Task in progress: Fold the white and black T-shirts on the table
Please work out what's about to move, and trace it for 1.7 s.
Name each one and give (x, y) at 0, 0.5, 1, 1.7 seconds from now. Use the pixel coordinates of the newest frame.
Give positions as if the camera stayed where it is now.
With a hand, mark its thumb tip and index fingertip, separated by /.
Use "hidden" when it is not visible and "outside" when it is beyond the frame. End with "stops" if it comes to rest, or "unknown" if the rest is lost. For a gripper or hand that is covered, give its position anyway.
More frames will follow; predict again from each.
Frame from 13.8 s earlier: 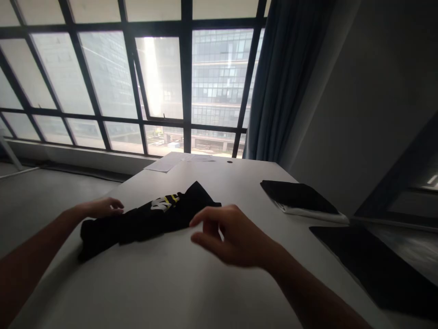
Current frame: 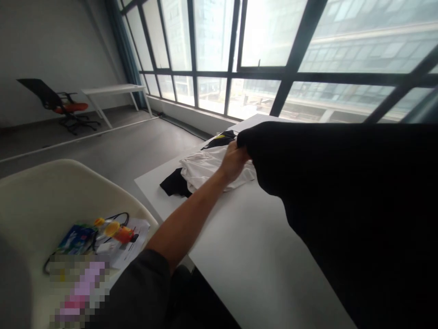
plain black T-shirt: (356, 201) (364, 113) (279, 140) (240, 152)
left hand: (259, 137)/(256, 153) (222, 51)/(230, 69) unknown

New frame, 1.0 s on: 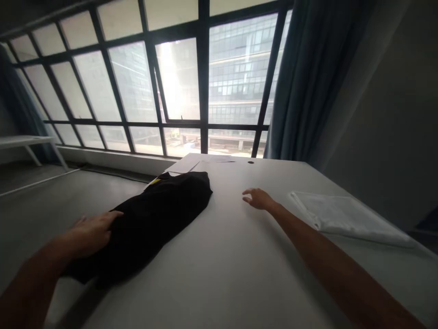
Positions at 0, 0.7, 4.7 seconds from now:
plain black T-shirt: (166, 195) (149, 206) (149, 206)
white T-shirt: (342, 217) (373, 199) (328, 246)
right hand: (244, 197)/(243, 194) (320, 212)/(320, 220) (307, 255)/(294, 244)

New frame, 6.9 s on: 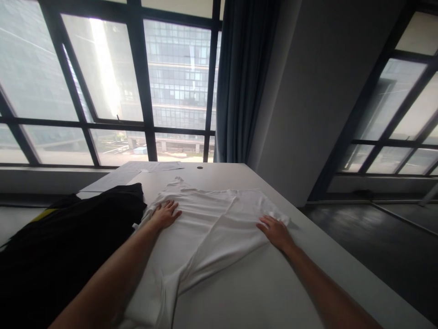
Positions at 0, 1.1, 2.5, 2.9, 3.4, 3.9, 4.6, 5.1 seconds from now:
white T-shirt: (205, 233) (198, 271) outside (224, 314) (218, 302) (216, 323) outside (206, 314)
left hand: (180, 212)/(178, 204) outside/(134, 296) outside outside outside/(118, 319) outside outside outside
right hand: (258, 223)/(259, 220) (265, 317)/(260, 286) unknown

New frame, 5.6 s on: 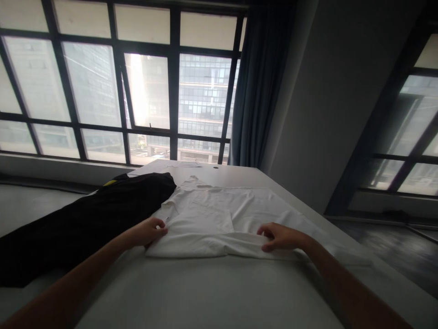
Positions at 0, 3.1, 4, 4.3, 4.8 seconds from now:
white T-shirt: (229, 222) (239, 240) (235, 242) stops
left hand: (172, 231)/(165, 232) (157, 261)/(171, 247) (179, 238)/(177, 234) (176, 237)/(179, 237) (183, 239)/(186, 228)

